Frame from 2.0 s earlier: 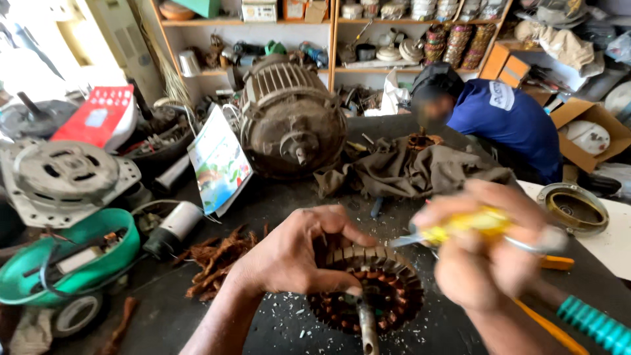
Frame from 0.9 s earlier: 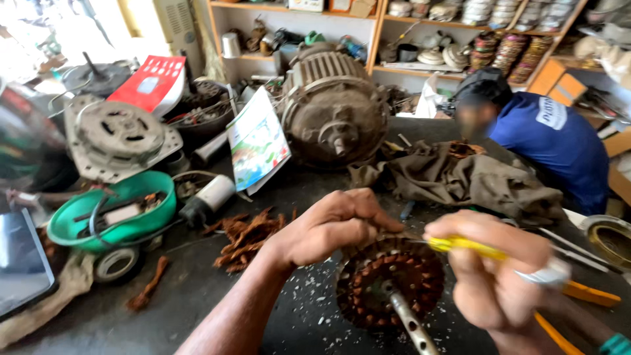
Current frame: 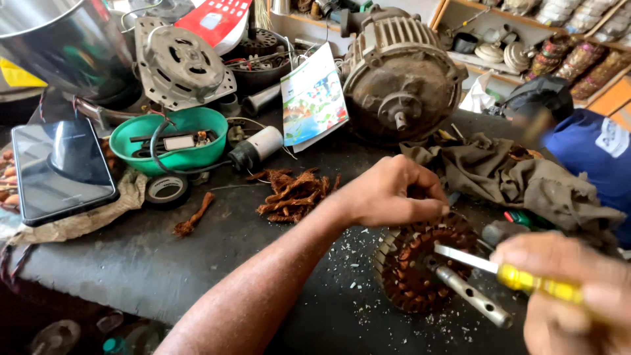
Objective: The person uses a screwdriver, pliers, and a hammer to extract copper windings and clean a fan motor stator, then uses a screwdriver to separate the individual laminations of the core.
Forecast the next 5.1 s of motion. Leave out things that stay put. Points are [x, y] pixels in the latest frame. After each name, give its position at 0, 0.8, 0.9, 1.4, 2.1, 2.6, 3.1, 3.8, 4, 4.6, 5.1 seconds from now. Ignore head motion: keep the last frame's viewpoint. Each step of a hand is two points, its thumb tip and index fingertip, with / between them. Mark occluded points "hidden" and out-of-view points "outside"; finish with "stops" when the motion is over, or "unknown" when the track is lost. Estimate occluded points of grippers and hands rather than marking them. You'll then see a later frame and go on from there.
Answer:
round fan motor stator with shaft: [428, 262] [421, 269] [423, 269] [495, 279] [487, 252] [482, 253] [488, 253] [493, 253] [489, 251] [476, 242] [474, 243]
yellow-handled screwdriver: [518, 277] [447, 266] [451, 270] [567, 266] [593, 243] [559, 235] [560, 226] [579, 199] [527, 213] [614, 196] [606, 208]
left hand: [438, 212]/[442, 208] [444, 202]/[429, 203] [450, 202]/[433, 204] [479, 293]/[514, 231] [456, 236]/[468, 210] [457, 239]/[470, 213] [463, 249]/[471, 221] [508, 264]/[491, 214] [508, 259]/[486, 210] [457, 243]/[470, 195] [442, 253]/[474, 196]
right hand: [538, 302]/[506, 256] [455, 281]/[479, 268] [472, 288]/[496, 275] [589, 285]/outside [611, 245]/outside [566, 236]/[576, 224] [577, 228]/[595, 216] [592, 189]/[595, 184] [545, 205]/[548, 205] [626, 184]/outside [615, 194]/outside

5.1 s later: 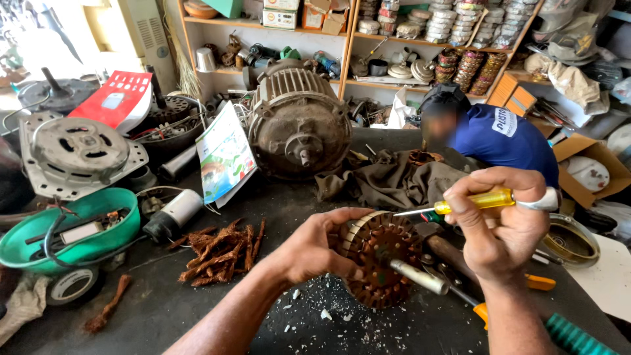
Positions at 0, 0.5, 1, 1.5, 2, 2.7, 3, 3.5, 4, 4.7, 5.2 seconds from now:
round fan motor stator with shaft: [381, 259] [367, 255] [377, 250] [366, 247] [367, 250] [363, 247] [361, 244] [362, 243] [356, 247] [348, 259] [357, 255]
yellow-handled screwdriver: [454, 206] [411, 219] [424, 214] [429, 216] [431, 218] [423, 218] [419, 217] [420, 217] [419, 218] [399, 237] [396, 258]
left hand: [354, 278]/[374, 216] [340, 256]/[363, 211] [339, 274]/[337, 254] [333, 231]/[339, 214] [337, 226]/[345, 221] [339, 217]/[337, 215] [332, 210]/[329, 206] [327, 207]/[328, 205] [335, 206]/[319, 217] [337, 251]/[343, 226] [356, 225]/[350, 218]
right hand: [455, 193]/[480, 180] [386, 218]/[381, 201] [397, 217]/[399, 212] [403, 222]/[408, 214] [404, 227]/[408, 218] [398, 221]/[405, 211] [396, 220]/[402, 209] [393, 219]/[399, 212] [387, 225]/[392, 214] [381, 233]/[385, 206] [384, 225]/[380, 212]

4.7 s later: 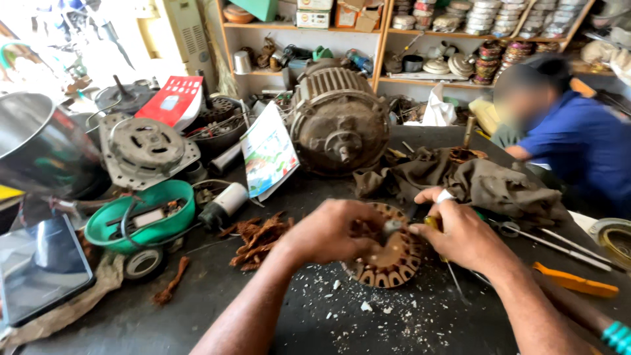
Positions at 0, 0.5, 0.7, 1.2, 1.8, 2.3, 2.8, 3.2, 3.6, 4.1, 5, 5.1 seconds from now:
round fan motor stator with shaft: [385, 252] [394, 249] [375, 230] [377, 231] [367, 229] [375, 223] [373, 199] [369, 222] [368, 234] [369, 227] [353, 213] [353, 213]
yellow-handled screwdriver: [437, 235] [433, 255] stops
small bundle of copper wire: [173, 283] [173, 283] [173, 283] [173, 283] [173, 283] [173, 283] [173, 283] [169, 286] [341, 210] [410, 184] [423, 213] [423, 210]
left hand: [376, 243]/[382, 220] [394, 219]/[388, 213] [372, 199]/[365, 192] [377, 200]/[375, 184] [375, 195]/[360, 180] [368, 191]/[357, 172] [377, 208]/[372, 193] [367, 208]/[366, 189] [367, 198]/[357, 187] [362, 185]/[356, 182] [421, 227]/[427, 225] [420, 227]/[427, 234]
right hand: [418, 229]/[423, 203] [422, 221]/[418, 209] [423, 213]/[423, 205] [421, 221]/[409, 194] [422, 229]/[396, 182] [422, 239]/[401, 194] [314, 276]/[290, 250] [190, 268]/[173, 263] [341, 217]/[339, 208] [426, 187]/[430, 183] [453, 215]/[430, 190] [454, 215]/[424, 190]

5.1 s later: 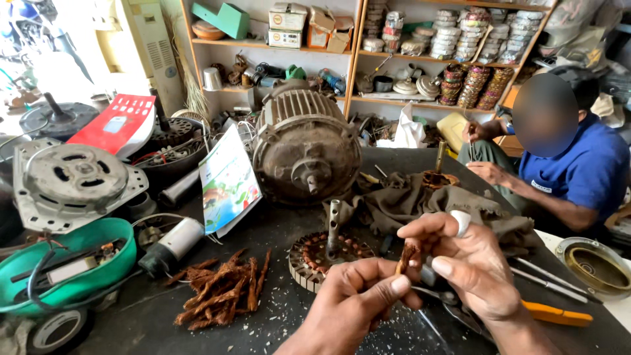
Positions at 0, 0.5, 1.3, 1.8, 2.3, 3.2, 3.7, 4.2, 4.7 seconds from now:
small bundle of copper wire: [407, 256] [402, 263] [357, 231] [358, 234] [349, 226] [355, 231] [366, 239] [377, 246] [377, 246]
left hand: [404, 277]/[412, 282] [395, 273]/[405, 283] [356, 234]/[368, 236] [348, 230]/[366, 231] [341, 221]/[358, 223] [349, 225]/[363, 232] [372, 244]/[378, 245] [370, 240]/[381, 241] [363, 236]/[381, 238]
right hand: [442, 263]/[407, 231] [407, 257]/[399, 262] [385, 275]/[389, 237] [387, 257]/[384, 260] [400, 252]/[393, 242] [389, 253]/[385, 242] [407, 241]/[413, 219] [393, 250]/[401, 228] [393, 246]/[406, 213]

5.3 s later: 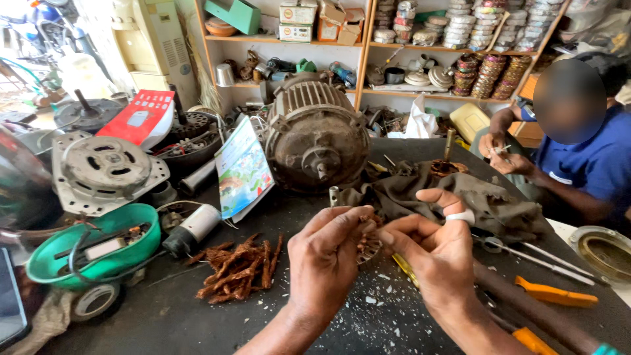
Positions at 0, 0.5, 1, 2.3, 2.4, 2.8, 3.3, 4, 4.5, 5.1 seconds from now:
small bundle of copper wire: [369, 227] [371, 234] [373, 224] [369, 221] [370, 222] [376, 224] [379, 233] [385, 225] [384, 239] [381, 242]
left hand: [360, 222]/[367, 208] [361, 220]/[377, 226] [359, 220]/[370, 211] [372, 229]/[380, 232] [371, 232]/[379, 233] [373, 230]/[379, 228] [380, 242]/[379, 237] [381, 238]/[382, 236] [383, 246]/[390, 257] [385, 244]/[378, 237]
right hand: [389, 234]/[417, 197] [392, 232]/[401, 201] [380, 241]/[375, 212] [390, 237]/[375, 260] [389, 239]/[373, 262] [395, 231]/[386, 214] [389, 227]/[387, 229] [388, 229]/[390, 227] [392, 227]/[387, 235] [395, 234]/[391, 229]

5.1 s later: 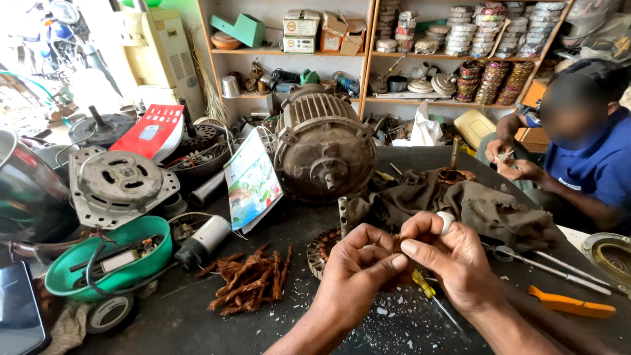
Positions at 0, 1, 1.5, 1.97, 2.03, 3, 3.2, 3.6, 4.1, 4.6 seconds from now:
left hand: [402, 255]/[394, 248] [405, 256]/[397, 252] [405, 261]/[394, 253] [403, 258]/[391, 252] [401, 258]/[391, 253] [400, 255]/[397, 250] [399, 250]/[399, 245] [396, 252]/[396, 247] [388, 247]/[377, 238] [388, 245]/[378, 236]
right hand: [411, 245]/[407, 239] [416, 240]/[407, 237] [406, 245]/[404, 249] [401, 249]/[399, 250] [400, 251]/[399, 252] [411, 248]/[408, 247] [411, 241]/[408, 243] [408, 245]/[404, 244] [412, 244]/[403, 223] [405, 256]/[400, 219]

